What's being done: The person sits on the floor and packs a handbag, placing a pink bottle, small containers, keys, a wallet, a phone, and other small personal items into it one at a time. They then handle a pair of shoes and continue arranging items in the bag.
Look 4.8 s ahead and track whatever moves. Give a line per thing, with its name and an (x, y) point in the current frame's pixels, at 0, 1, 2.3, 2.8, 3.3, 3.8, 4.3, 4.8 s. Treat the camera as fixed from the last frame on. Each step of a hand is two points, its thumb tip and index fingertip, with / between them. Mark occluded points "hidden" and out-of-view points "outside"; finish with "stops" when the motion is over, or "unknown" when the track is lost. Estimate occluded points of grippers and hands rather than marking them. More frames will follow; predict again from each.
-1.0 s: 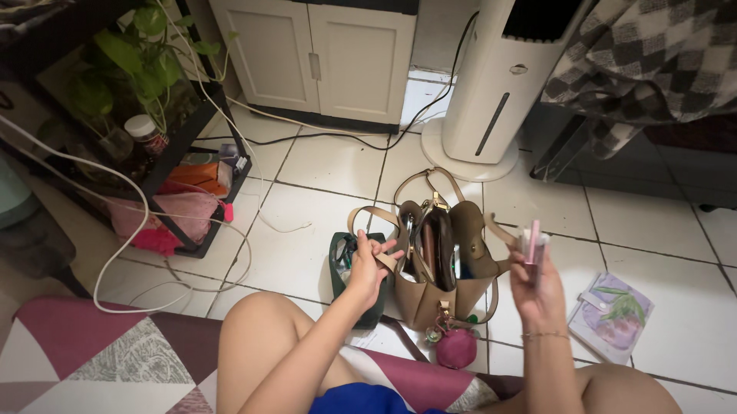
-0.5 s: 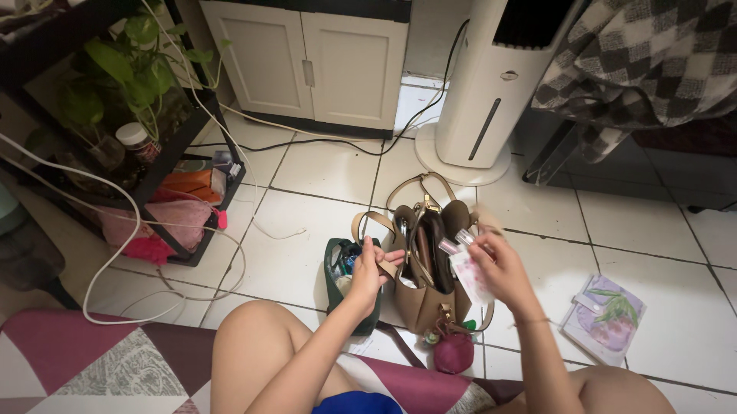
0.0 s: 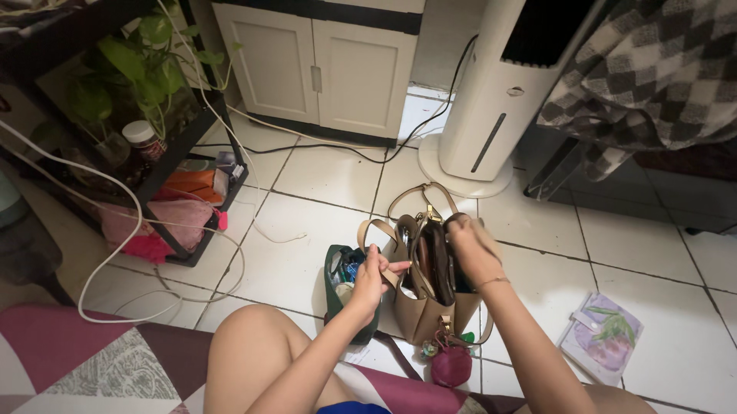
tan leather handbag: (435, 287) (435, 286) (432, 293) (428, 295) (417, 290) (412, 286) stops
bunch of pink cosmetics and small packet: (457, 261) (450, 245) (452, 251) hidden hidden hidden hidden hidden
left hand: (370, 245)/(381, 269) (368, 245)/(381, 269) (402, 263)/(422, 267) (400, 261)/(422, 266) (381, 252)/(372, 227) (409, 213)/(402, 200) (428, 208)/(420, 214) (432, 208)/(422, 213)
right hand: (455, 239)/(457, 234) (458, 249)/(463, 245) (458, 277)/(460, 282) (448, 278)/(447, 282) (426, 224)/(427, 209) (432, 221)/(432, 215) (426, 222)/(425, 214) (428, 230)/(422, 212)

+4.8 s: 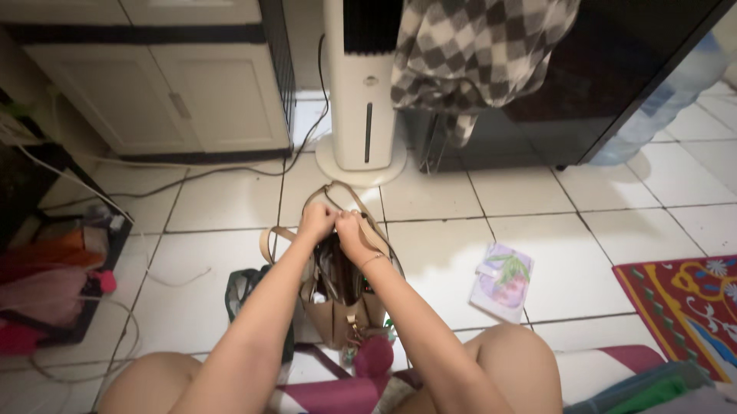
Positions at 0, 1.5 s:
left hand: (343, 207)/(335, 214) (344, 211)/(329, 196)
right hand: (343, 230)/(332, 214) (354, 289)/(357, 266)

